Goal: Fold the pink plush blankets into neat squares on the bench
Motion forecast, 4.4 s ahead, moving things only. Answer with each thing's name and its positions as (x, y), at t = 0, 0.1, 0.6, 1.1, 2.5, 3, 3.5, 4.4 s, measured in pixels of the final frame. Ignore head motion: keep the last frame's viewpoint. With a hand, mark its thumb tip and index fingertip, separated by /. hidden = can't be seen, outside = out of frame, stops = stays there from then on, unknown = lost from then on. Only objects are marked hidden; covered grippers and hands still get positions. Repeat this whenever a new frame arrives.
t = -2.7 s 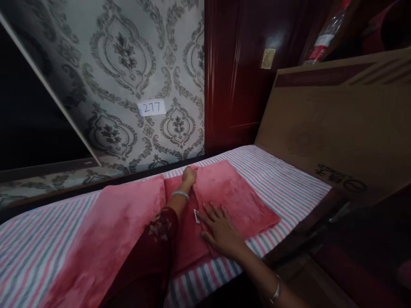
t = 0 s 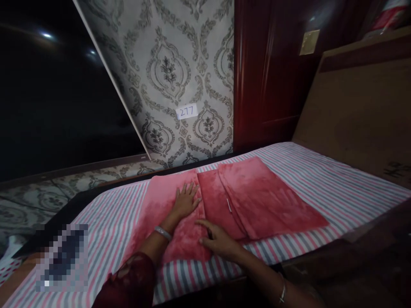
pink plush blanket: (215, 207) (217, 205) (219, 210) (216, 209) (223, 212) (221, 214) (218, 208) (215, 208)
left hand: (199, 198)/(199, 185) (199, 199)/(198, 186) (200, 192)/(199, 181) (224, 163)/(222, 164) (239, 198)/(233, 182) (226, 188)/(227, 184) (225, 163)/(222, 162) (217, 162)/(213, 161)
right hand: (201, 243)/(192, 224) (209, 229)/(201, 214) (234, 214)/(231, 198) (261, 187)/(258, 176) unknown

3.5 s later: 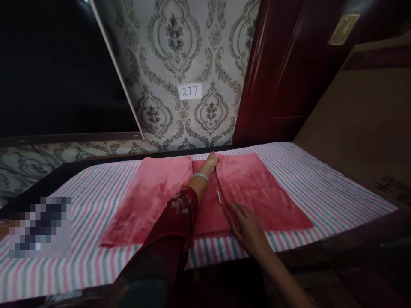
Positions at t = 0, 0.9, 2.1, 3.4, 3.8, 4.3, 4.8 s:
pink plush blanket: (207, 198) (204, 198) (205, 201) (210, 201) (179, 203) (173, 205) (195, 207)
left hand: (221, 155)/(219, 153) (213, 153)/(209, 151) (169, 240)/(188, 220) (130, 222)/(127, 214) (137, 235)/(129, 236) (127, 239)/(128, 240) (123, 236)/(124, 237)
right hand: (235, 220)/(226, 203) (227, 217)/(222, 204) (186, 172)/(187, 162) (171, 173)/(169, 164) (156, 165)/(159, 168) (151, 167)/(154, 169) (145, 180)/(147, 170)

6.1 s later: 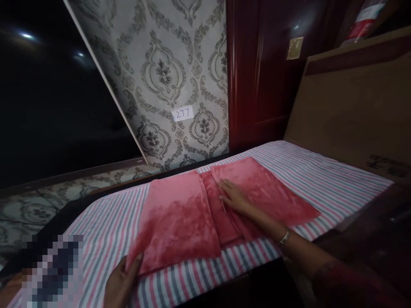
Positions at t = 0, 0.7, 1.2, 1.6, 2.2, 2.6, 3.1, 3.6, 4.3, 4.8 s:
pink plush blanket: (215, 210) (220, 209) (219, 208) (185, 218) (186, 227) (181, 226) (178, 222) (177, 221) (170, 153) (194, 206)
left hand: (140, 253)/(136, 258) (143, 242)/(138, 242) (172, 225)/(170, 219) (134, 229)/(139, 221) (148, 248)/(139, 233) (157, 258)/(145, 238) (145, 253)/(136, 238) (141, 248)/(138, 240) (112, 180)/(107, 149) (159, 253)/(153, 232)
right hand: (219, 196)/(215, 183) (289, 197)/(292, 186) (291, 199)/(294, 197) (206, 180)/(198, 165) (169, 190)/(163, 186) (153, 193)/(157, 191) (155, 188)/(158, 187) (155, 189)/(160, 186) (204, 126)/(203, 117) (247, 203)/(240, 196)

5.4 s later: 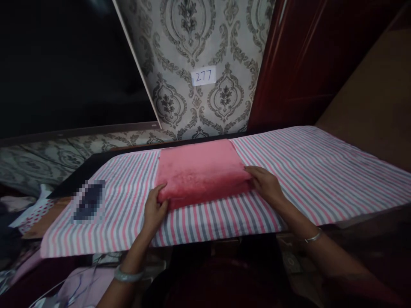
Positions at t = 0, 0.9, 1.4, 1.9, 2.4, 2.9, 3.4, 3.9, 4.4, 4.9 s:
pink plush blanket: (202, 172) (199, 176) (201, 179) (202, 178) (203, 182) (203, 179) (205, 179) (203, 171) (206, 174) (208, 178)
left hand: (167, 197)/(165, 184) (190, 165)/(181, 155) (192, 172)/(185, 161) (189, 155)/(184, 147) (195, 159)/(189, 151) (189, 157)/(182, 150) (180, 160)/(174, 153) (201, 184)/(195, 170) (206, 192)/(200, 176) (188, 198)/(180, 184)
right hand: (253, 177)/(241, 169) (207, 155)/(211, 144) (209, 159)/(215, 149) (205, 147)/(204, 140) (204, 155)/(204, 149) (209, 153)/(209, 146) (219, 153)/(219, 146) (207, 179)/(203, 167) (211, 185)/(206, 174) (238, 186)/(227, 173)

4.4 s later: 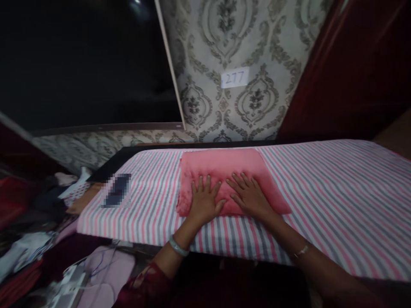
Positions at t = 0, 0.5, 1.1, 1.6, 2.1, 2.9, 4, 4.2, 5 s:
pink plush blanket: (226, 180) (229, 184) (230, 184) (231, 179) (252, 196) (232, 210) (230, 208) (229, 207) (233, 204)
left hand: (225, 200)/(220, 181) (205, 203)/(198, 186) (194, 217)/(195, 196) (185, 197)/(192, 184) (180, 141)/(179, 130) (231, 185)/(223, 169) (209, 175)/(203, 164) (207, 174)/(202, 164) (198, 157)/(192, 156)
right hand: (231, 193)/(226, 180) (261, 199)/(250, 182) (268, 215)/(263, 194) unknown

